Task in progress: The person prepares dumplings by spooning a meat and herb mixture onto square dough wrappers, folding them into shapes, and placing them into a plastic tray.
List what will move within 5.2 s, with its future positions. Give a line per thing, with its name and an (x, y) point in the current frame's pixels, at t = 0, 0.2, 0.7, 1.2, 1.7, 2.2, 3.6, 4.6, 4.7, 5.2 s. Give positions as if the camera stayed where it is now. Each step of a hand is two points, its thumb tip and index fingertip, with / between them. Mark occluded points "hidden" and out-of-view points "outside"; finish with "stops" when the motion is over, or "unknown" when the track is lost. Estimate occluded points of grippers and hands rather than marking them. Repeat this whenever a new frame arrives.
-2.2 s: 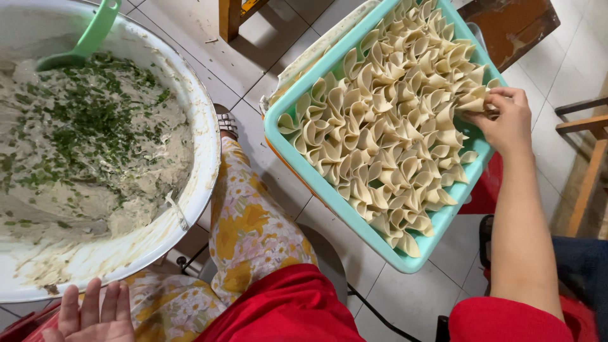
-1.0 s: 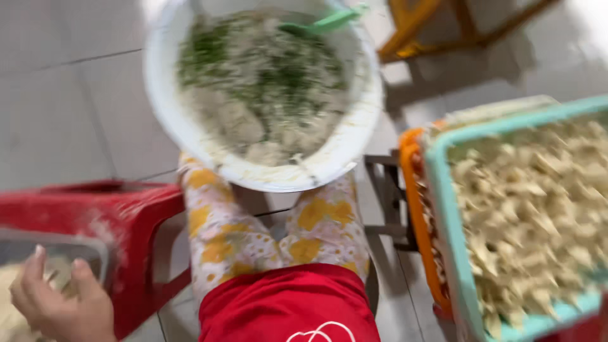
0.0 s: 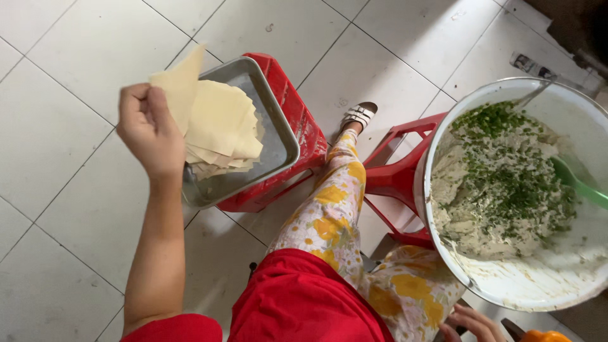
metal spoon: (463, 273) (463, 273) (463, 273) (464, 260) (471, 253) (451, 248) (502, 279) stops
square dough wrapper: (180, 85) (319, 148) (394, 329) (351, 225) (347, 220) (346, 214) (447, 243) (452, 247) (456, 250) (488, 270)
left hand: (152, 95)/(159, 100) (283, 171)/(292, 174) (386, 285)/(412, 322) (334, 200)/(353, 204) (328, 196)/(345, 199) (331, 195)/(345, 195) (427, 213)/(451, 220) (436, 244)/(434, 235) (436, 245)/(438, 243) (468, 288)/(480, 280)
right hand: (441, 323)/(455, 319) (412, 297)/(451, 248) (437, 285)/(464, 258) (469, 281)/(473, 282) (492, 274)/(488, 283) (473, 267)/(460, 267) (457, 282)/(455, 285) (469, 278)/(475, 282) (473, 277)/(479, 279) (489, 286)/(486, 282)

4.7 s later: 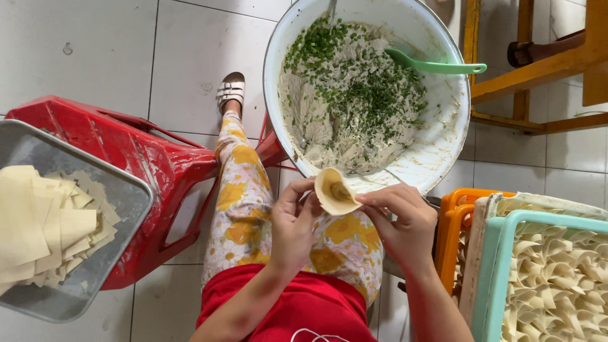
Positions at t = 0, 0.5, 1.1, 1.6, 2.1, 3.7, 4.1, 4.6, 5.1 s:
square dough wrapper: (335, 192) (363, 197) (372, 212) (364, 212) (360, 220) outside outside outside hidden
left hand: (318, 198)/(321, 193) (355, 223)/(359, 211) (367, 240)/(357, 195) (360, 234)/(362, 198) (341, 213)/(356, 197) (342, 226)/(356, 218) (294, 204)/(312, 198) (279, 199)/(297, 192) unknown
right hand: (359, 207)/(361, 207) (372, 208)/(366, 208) (372, 210)/(379, 209) (385, 216)/(376, 207) (361, 220)/(349, 221) outside outside outside outside

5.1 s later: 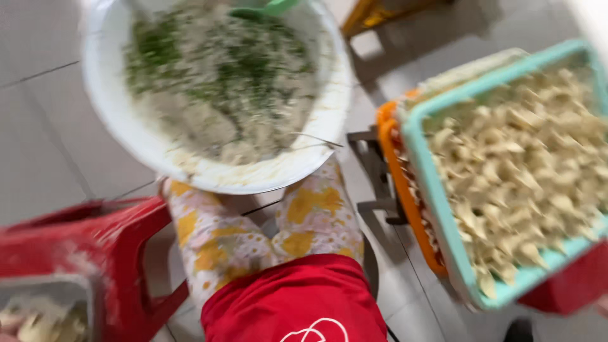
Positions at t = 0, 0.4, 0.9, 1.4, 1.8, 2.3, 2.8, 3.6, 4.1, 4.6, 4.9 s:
metal spoon: (313, 139) (313, 139) (313, 139) (313, 139) (285, 127) (258, 155) (239, 174) (268, 129) (279, 131) stops
square dough wrapper: hidden outside outside (259, 261) (209, 237) (184, 252) (195, 208) (208, 200) (201, 204) (220, 210) (218, 198)
right hand: (561, 276)/(569, 285) (390, 183)/(395, 191) (293, 242)/(283, 227) (254, 220)/(249, 196) (296, 128)/(313, 135) (278, 153)/(274, 161) (270, 184)/(257, 178) (289, 143)/(282, 130) (234, 216)/(242, 216) (224, 189)/(218, 189) (242, 195)/(239, 201)

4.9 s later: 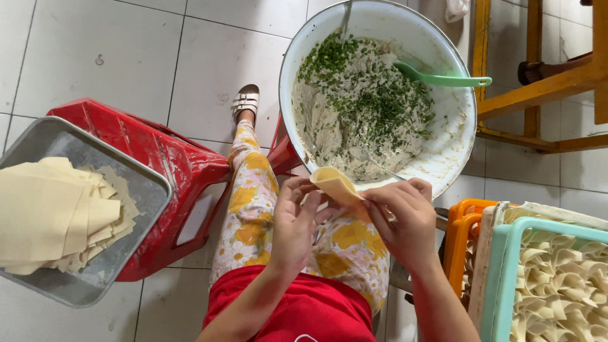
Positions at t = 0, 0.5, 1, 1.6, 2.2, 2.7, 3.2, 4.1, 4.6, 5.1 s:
square dough wrapper: (339, 191) (364, 202) (378, 207) (366, 215) (359, 220) (368, 215) (383, 242) (470, 333) outside outside
left hand: (319, 201)/(318, 188) (361, 230)/(365, 212) (361, 240)/(360, 195) (356, 228)/(359, 200) (344, 218)/(352, 205) (352, 227)/(358, 199) (376, 230)/(383, 219) (428, 293)/(443, 294) (320, 207)/(334, 205) (292, 195)/(307, 193)
right hand: (365, 200)/(364, 203) (381, 204)/(375, 205) (386, 206)/(388, 203) (377, 272)/(379, 214) (370, 221)/(367, 208) (359, 222)/(357, 219) (388, 251)/(397, 219) outside/(472, 329) outside outside

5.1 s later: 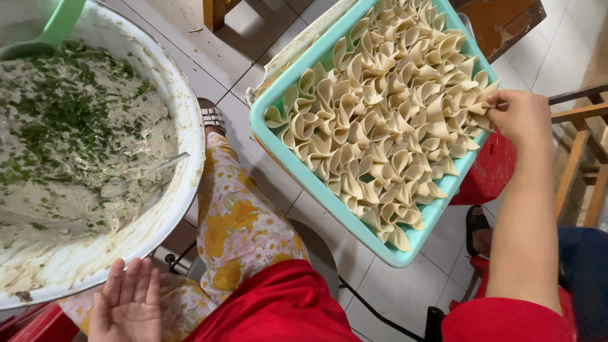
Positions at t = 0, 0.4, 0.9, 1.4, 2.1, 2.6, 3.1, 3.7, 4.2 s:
metal spoon: (150, 171) (150, 171) (150, 171) (150, 171) (150, 171) (150, 171) (150, 171) (144, 168) (131, 191)
square dough wrapper: (485, 103) (472, 108) (487, 102) hidden hidden hidden hidden hidden hidden
left hand: (101, 298)/(122, 269) (97, 306)/(111, 275) (62, 331)/(81, 297) unknown
right hand: (493, 119)/(483, 112) (476, 121)/(477, 114) (494, 109)/(502, 105) (280, 313)/(285, 293) (222, 282)/(216, 274) outside/(119, 341) outside (177, 158)/(177, 164) (142, 183)/(158, 189)

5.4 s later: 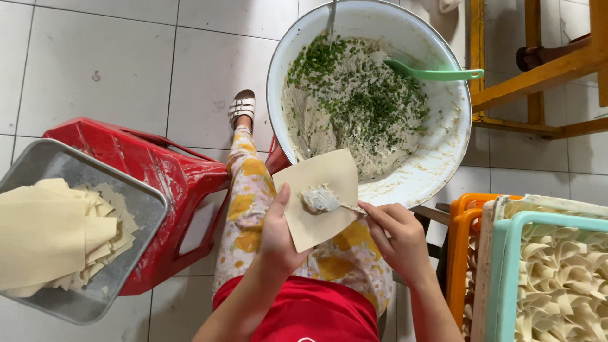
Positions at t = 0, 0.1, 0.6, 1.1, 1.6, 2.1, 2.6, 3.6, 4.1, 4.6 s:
metal spoon: (346, 206) (351, 212) (364, 180) (370, 185) (362, 209) (359, 191) (357, 176) (357, 212) (367, 178) (367, 178)
square dough wrapper: (317, 199) (319, 200) (271, 196) (250, 199) (259, 201) (248, 206) (243, 206) (298, 206) (306, 202) (325, 207)
left hand: (290, 190)/(313, 181) (290, 190)/(311, 181) (229, 187)/(253, 172) (209, 201)/(231, 181) (219, 201)/(243, 183) (207, 208)/(230, 189) (202, 209)/(224, 189) (269, 195)/(289, 187) (272, 194)/(297, 180) (309, 232)/(338, 205)
right hand: (370, 222)/(362, 211) (376, 222)/(367, 211) (376, 190)/(370, 184) (396, 205)/(381, 198) (400, 220)/(383, 212) (392, 209)/(377, 203) (378, 191)/(361, 186) (378, 224)/(371, 217) (344, 241)/(356, 217) (347, 206)/(353, 207)

